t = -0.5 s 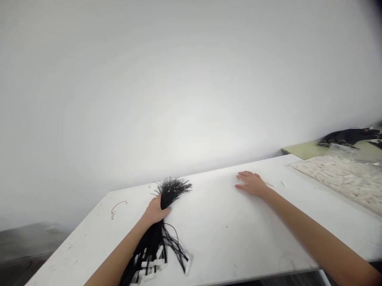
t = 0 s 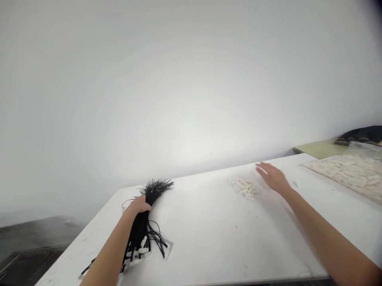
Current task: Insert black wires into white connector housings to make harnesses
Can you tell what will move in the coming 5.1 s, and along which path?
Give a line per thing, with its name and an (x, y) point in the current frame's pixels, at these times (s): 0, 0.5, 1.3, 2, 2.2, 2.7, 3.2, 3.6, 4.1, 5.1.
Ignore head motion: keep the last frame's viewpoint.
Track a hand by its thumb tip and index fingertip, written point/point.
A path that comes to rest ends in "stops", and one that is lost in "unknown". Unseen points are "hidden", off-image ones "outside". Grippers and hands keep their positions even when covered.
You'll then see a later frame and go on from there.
large bundle of black wires: (142, 221) (130, 234) (141, 212) (145, 204) stops
handful of white connector housings: (245, 188) (236, 187) (227, 189) (219, 192) (217, 192) (214, 188) stops
small bunch of black wires: hidden hidden hidden hidden hidden (130, 190) (136, 152) (208, 174) (223, 208) (194, 200)
left hand: (152, 198)/(148, 197) (190, 187)/(179, 183) (146, 215)/(147, 204) (118, 218)/(117, 214) (117, 217)/(115, 215) (113, 188)/(114, 187) (110, 126)/(111, 123) (200, 138)/(199, 138) (212, 175)/(212, 174) (187, 176)/(187, 176)
right hand: (256, 172)/(257, 167) (237, 187)/(238, 179) (218, 193)/(216, 186) (220, 184)/(225, 177) (217, 188)/(220, 182) (219, 185)/(219, 181) (221, 179)/(221, 180) (229, 170)/(218, 174) (218, 188)/(217, 191) (226, 191)/(230, 198)

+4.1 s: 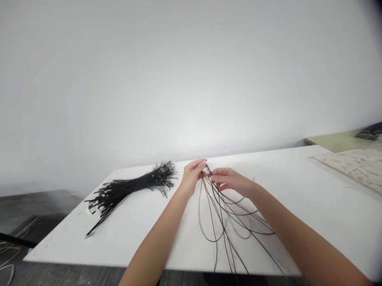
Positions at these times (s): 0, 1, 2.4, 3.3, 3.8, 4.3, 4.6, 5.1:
small bunch of black wires: (216, 199) (186, 187) (213, 217) (212, 218) (211, 218) (211, 216) (212, 213) (213, 212)
white connector housing: hidden hidden (209, 181) (210, 180) (206, 185) (207, 182) (204, 182) (201, 176)
left hand: (208, 162)/(208, 160) (180, 162)/(180, 162) (200, 187)/(205, 186) (208, 176)/(209, 190) (209, 176)/(210, 192) (210, 179)/(208, 191) (204, 171)/(204, 180) (203, 169)/(204, 179)
right hand: (212, 177)/(211, 180) (221, 181)/(225, 188) (209, 186)/(207, 179) (208, 183)/(213, 181) (212, 182)/(209, 190) (211, 181)/(205, 177) (206, 184)/(208, 184) (205, 188)/(210, 193)

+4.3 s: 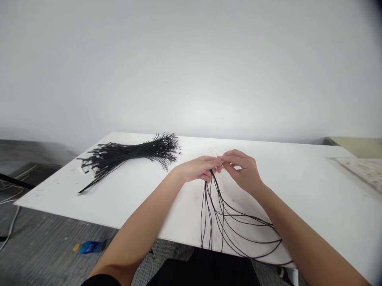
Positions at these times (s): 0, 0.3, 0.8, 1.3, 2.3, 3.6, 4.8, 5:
small bunch of black wires: (220, 200) (220, 196) (222, 196) (222, 196) (224, 197) (223, 197) (218, 185) (212, 175)
white connector housing: (220, 163) (215, 162) (213, 155) (212, 154) (217, 162) (214, 157) (202, 150) (200, 149)
left hand: (225, 160)/(218, 172) (218, 149)/(215, 160) (217, 148)/(216, 159) (216, 146)/(216, 158) (223, 154)/(221, 166) (218, 148)/(216, 160) (206, 138)/(204, 150) (204, 137)/(202, 149)
right hand: (224, 162)/(218, 157) (219, 165)/(219, 165) (216, 169)/(220, 175) (217, 169)/(218, 171) (216, 168)/(217, 173) (218, 170)/(220, 176) (221, 180)/(218, 183) (229, 166)/(227, 172)

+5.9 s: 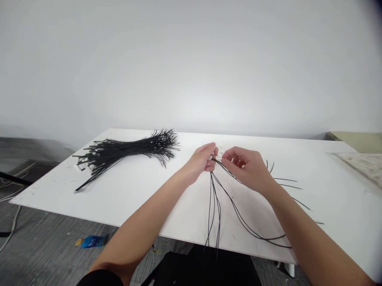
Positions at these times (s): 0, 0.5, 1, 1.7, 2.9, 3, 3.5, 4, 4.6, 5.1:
left hand: (218, 142)/(215, 154) (220, 143)/(218, 157) (219, 144)/(217, 157) (220, 143)/(217, 157) (212, 147)/(213, 156) (212, 148)/(214, 156) (215, 146)/(218, 154) stops
right hand: (224, 159)/(224, 161) (222, 165)/(222, 168) (223, 162)/(223, 167) (229, 155)/(227, 160) (284, 127)/(284, 121) (283, 126)/(282, 121) (240, 150)/(238, 155) stops

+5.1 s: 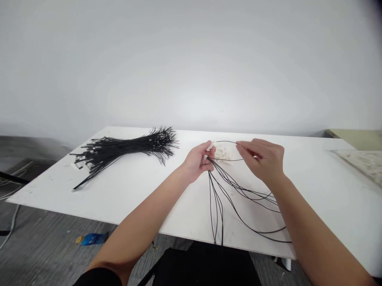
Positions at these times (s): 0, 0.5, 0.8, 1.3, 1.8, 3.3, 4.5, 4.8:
small bunch of black wires: (228, 184) (227, 185) (227, 185) (229, 191) (229, 191) (229, 192) (224, 185) (220, 181)
white connector housing: (211, 146) (210, 146) (211, 147) (222, 152) (222, 152) (221, 153) (200, 158) (198, 159)
left hand: (213, 141)/(214, 151) (212, 142)/(213, 152) (214, 143)/(213, 154) (224, 150)/(220, 161) (226, 153)/(221, 162) (224, 146)/(218, 165) (197, 148)/(205, 160) (195, 150)/(205, 162)
right hand: (241, 147)/(237, 150) (240, 150)/(233, 151) (238, 150)/(230, 147) (230, 151)/(227, 152) (229, 152)/(227, 155) (227, 154)/(225, 157) (217, 166)/(215, 167) (213, 169)/(210, 169)

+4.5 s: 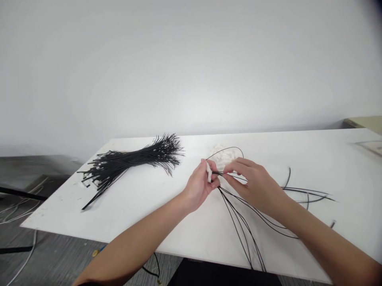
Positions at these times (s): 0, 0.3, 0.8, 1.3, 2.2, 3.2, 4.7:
white connector housing: (208, 168) (207, 170) (211, 174) stops
left hand: (204, 158)/(214, 170) (202, 160)/(215, 173) (206, 163)/(218, 177) (207, 164)/(219, 177) (210, 164)/(219, 178) (210, 161)/(216, 177) (209, 163)/(221, 179)
right hand: (228, 176)/(226, 178) (224, 180)/(221, 181) (225, 180)/(225, 184) (227, 181)/(226, 188) (227, 179)/(227, 187) (280, 147)/(272, 140) (245, 168)/(251, 177)

